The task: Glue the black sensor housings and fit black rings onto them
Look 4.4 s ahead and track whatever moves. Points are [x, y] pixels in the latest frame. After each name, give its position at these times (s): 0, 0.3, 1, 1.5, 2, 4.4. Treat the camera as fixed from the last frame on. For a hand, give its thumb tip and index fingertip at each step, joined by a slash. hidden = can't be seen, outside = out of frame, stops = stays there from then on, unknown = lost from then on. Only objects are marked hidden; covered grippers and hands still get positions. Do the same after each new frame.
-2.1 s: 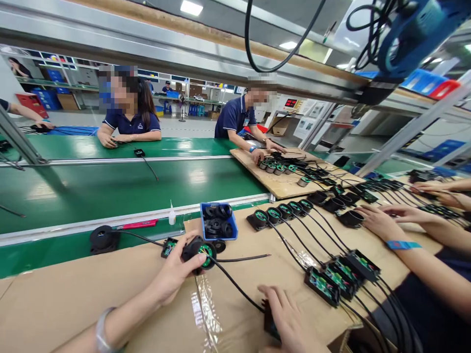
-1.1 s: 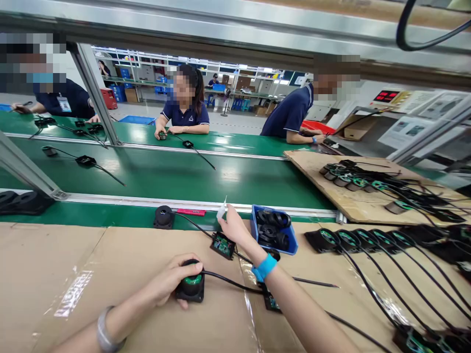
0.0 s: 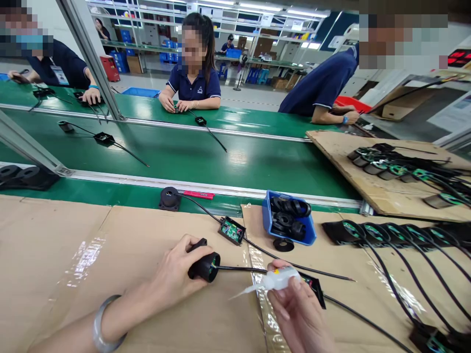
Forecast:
black sensor housing with cable and circuit box: [204, 264] [206, 266] [207, 267] [207, 266] [207, 266] [213, 282]
white glue bottle: [278, 279] [278, 275] [260, 291] [255, 295] [254, 296] [271, 311]
left hand: [204, 273]/[214, 255] [206, 274]/[216, 256] [204, 272]/[218, 258] [204, 274]/[218, 258] [205, 274]/[218, 258] [227, 311]/[221, 273]
right hand: [289, 273]/[274, 265] [280, 271]/[270, 260] [249, 291]/[249, 278] [244, 294]/[242, 281] [244, 297]/[241, 283] [261, 308]/[258, 292]

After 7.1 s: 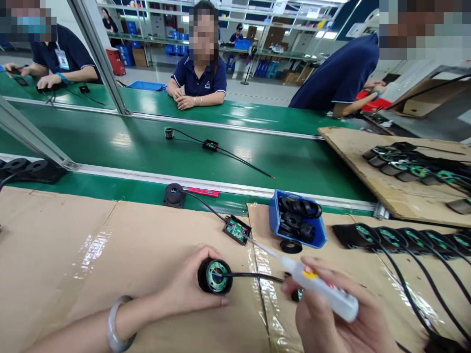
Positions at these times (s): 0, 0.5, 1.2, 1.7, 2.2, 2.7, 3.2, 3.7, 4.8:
black sensor housing with cable and circuit box: [215, 277] [208, 267] [215, 265] [214, 267] stops
white glue bottle: [322, 288] [239, 193] stops
left hand: [226, 306]/[221, 266] [210, 284]/[224, 256] [215, 272]/[220, 245] [202, 235]/[207, 231] [214, 272]/[231, 247] [206, 266]/[223, 248] [219, 273]/[223, 266] [217, 272]/[223, 268] [225, 253]/[230, 257]
right hand: [308, 284]/[320, 277] [234, 187]/[235, 188] [287, 201]/[289, 200] [305, 199]/[296, 202] [231, 275]/[229, 251] [229, 272]/[232, 268] [230, 271]/[231, 268] [232, 272]/[232, 267] [228, 282]/[214, 273]

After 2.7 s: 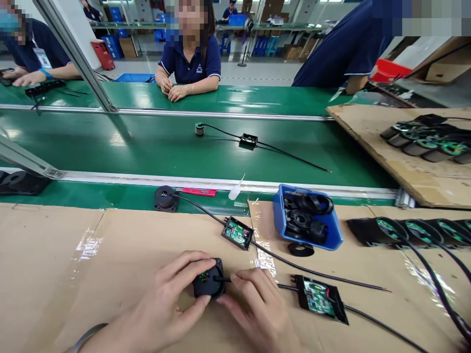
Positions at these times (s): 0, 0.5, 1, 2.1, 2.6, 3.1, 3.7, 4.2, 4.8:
black sensor housing with cable and circuit box: [209, 280] [211, 280] [211, 280] [209, 280] [212, 282] [212, 282] [210, 281] [207, 296] [210, 288]
black ring cap: [208, 280] [211, 280] [212, 280] [212, 273] [215, 275] [215, 279] [211, 278] [209, 296] [213, 290]
left hand: [200, 286]/[218, 265] [215, 295]/[219, 285] [213, 291]/[220, 285] [222, 266]/[228, 270] [226, 262]/[226, 278] [225, 293]/[227, 268] [218, 280]/[221, 271] [213, 287]/[219, 291] [224, 279]/[216, 288]
right hand: [226, 291]/[231, 284] [229, 288]/[230, 283] [231, 290]/[231, 283] [226, 304]/[211, 288] unknown

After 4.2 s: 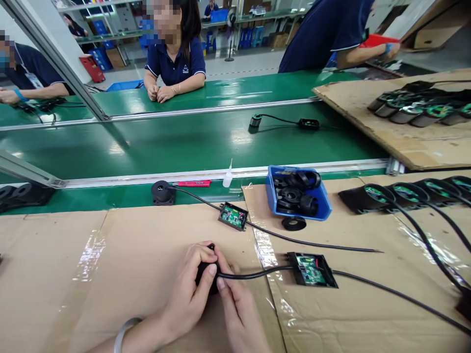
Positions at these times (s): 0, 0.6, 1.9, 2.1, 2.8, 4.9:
black sensor housing with cable and circuit box: [208, 275] [210, 270] [219, 294] [220, 293] [238, 288] hidden
black ring cap: [208, 272] [211, 265] [222, 292] [224, 295] [241, 288] hidden
left hand: [211, 263]/[216, 266] [219, 254]/[214, 264] [241, 312]/[240, 285] [239, 312]/[235, 276] [246, 290]/[249, 268] unknown
right hand: [219, 276]/[210, 251] [218, 267]/[205, 249] [235, 305]/[222, 273] [235, 303]/[222, 266] [251, 291]/[241, 264] unknown

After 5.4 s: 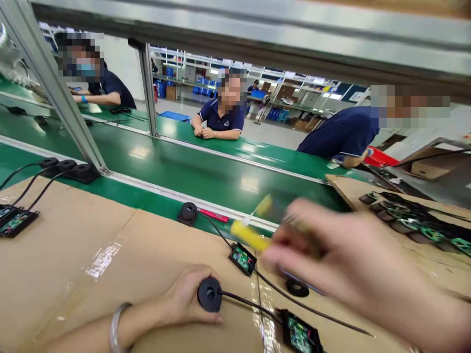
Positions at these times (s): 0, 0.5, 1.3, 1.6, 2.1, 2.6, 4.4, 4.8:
black sensor housing with cable and circuit box: [209, 294] [215, 310] [213, 308] [214, 312] [202, 304] stops
black ring cap: [210, 293] [217, 309] [216, 307] [218, 310] [203, 300] [199, 298] [197, 280] [204, 288]
yellow and black hand tool: [258, 233] [226, 313] [237, 312] [239, 320] [242, 311] [223, 183] hidden hidden
left hand: [225, 328]/[218, 289] [222, 329]/[223, 301] [221, 323]/[224, 305] [219, 325]/[224, 308] [223, 339]/[224, 292] [204, 302]/[216, 289] [200, 291]/[201, 278] [202, 294]/[204, 273]
right hand: [251, 273]/[263, 270] [248, 317]/[242, 325] [238, 315]/[242, 319] [244, 313]/[248, 329] [239, 322]/[247, 323] [214, 182]/[212, 163] unknown

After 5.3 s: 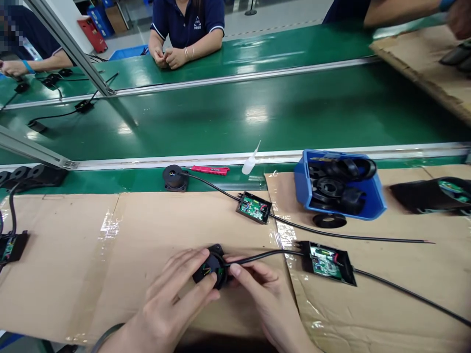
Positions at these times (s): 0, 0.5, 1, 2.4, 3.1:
right hand: [229, 266]/[226, 263] [230, 269]/[229, 269] [230, 269]/[229, 267] [221, 268]/[209, 251] [221, 270]/[212, 256]

